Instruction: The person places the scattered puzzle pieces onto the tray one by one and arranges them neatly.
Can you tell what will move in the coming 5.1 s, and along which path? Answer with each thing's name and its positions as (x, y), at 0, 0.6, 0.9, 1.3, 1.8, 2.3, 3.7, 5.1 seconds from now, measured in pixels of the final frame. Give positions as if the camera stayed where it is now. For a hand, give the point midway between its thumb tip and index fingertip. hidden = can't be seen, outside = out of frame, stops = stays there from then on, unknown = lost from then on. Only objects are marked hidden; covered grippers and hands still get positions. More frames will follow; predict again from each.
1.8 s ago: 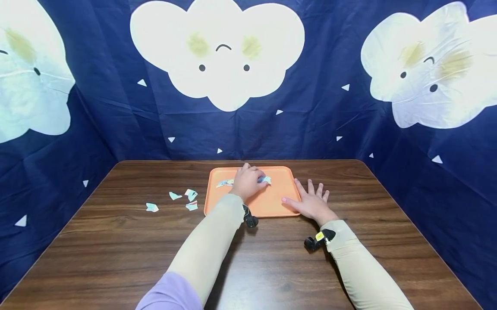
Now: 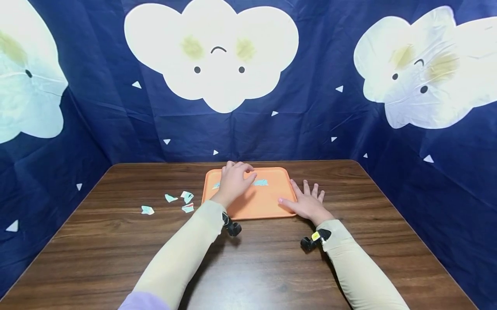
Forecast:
left hand: (248, 173) (230, 175) (215, 176) (195, 178) (185, 188) (181, 193) (178, 195) (176, 195)

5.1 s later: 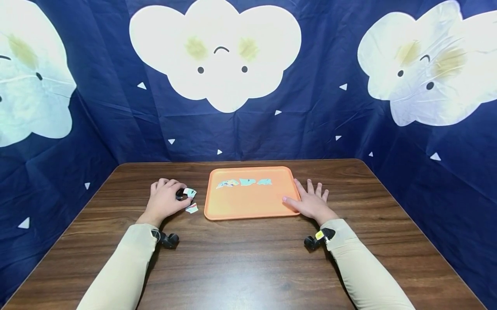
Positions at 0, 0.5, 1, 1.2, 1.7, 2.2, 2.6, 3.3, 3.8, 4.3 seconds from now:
blue and white puzzle piece with dark spot: (189, 192) (193, 185) (206, 181) (214, 179) (237, 175) (251, 175) (258, 177) (273, 180) (279, 183) (279, 183)
left hand: (180, 194) (184, 188) (197, 184) (206, 182) (228, 177) (242, 177) (250, 179) (266, 181) (273, 185) (272, 185)

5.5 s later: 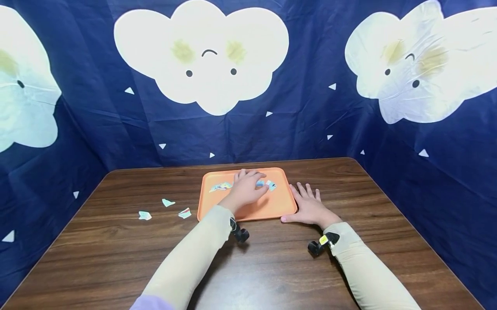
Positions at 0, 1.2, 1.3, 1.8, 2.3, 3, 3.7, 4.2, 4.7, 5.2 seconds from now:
pale blue notched puzzle piece: (145, 215) (145, 215) (145, 215) (145, 215) (145, 215) (144, 215) (146, 213) (147, 212) (161, 204) (176, 200)
left hand: (261, 181) (220, 191) (213, 193) (184, 201) (156, 208) (139, 209) (138, 210) (139, 209) (152, 201) (167, 196)

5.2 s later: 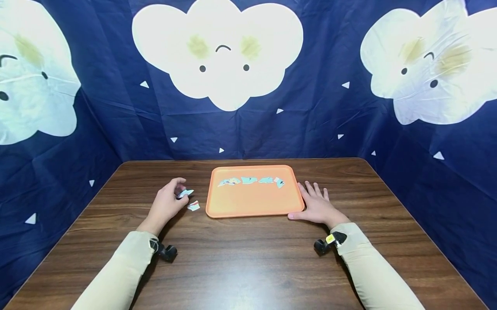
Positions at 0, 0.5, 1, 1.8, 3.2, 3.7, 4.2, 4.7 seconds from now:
pale blue notched puzzle piece: (186, 193) (201, 190) (216, 188) (228, 191) stops
left hand: (178, 189) (194, 186) (209, 184) (221, 186) (224, 189) (215, 185) (198, 191) (189, 200)

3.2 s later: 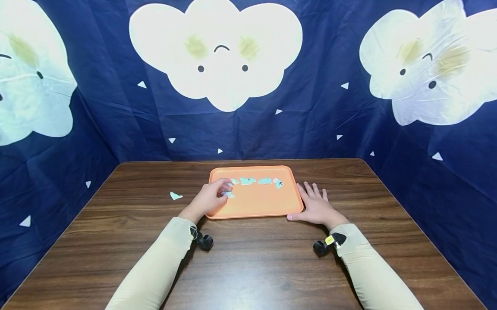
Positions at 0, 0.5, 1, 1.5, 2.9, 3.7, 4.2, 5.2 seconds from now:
blue puzzle piece with red stripe: (192, 207) (192, 207) (192, 207) (192, 207) (196, 201) (213, 195) (229, 193) (244, 192)
left hand: (223, 190) (214, 186) (196, 192) (188, 201) (191, 197) (209, 190) (225, 187) (241, 185)

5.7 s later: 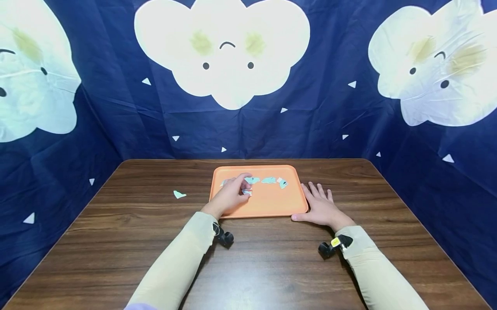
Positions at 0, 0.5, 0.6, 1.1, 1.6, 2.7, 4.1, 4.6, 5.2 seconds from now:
light blue triangular puzzle piece: (179, 195) (179, 195) (179, 195) (179, 195) hidden (178, 195) (182, 192) (200, 185) (224, 183)
left hand: (245, 186) (244, 186) (243, 185) (218, 178) (192, 183) (170, 197) (176, 194) (193, 186) (219, 184)

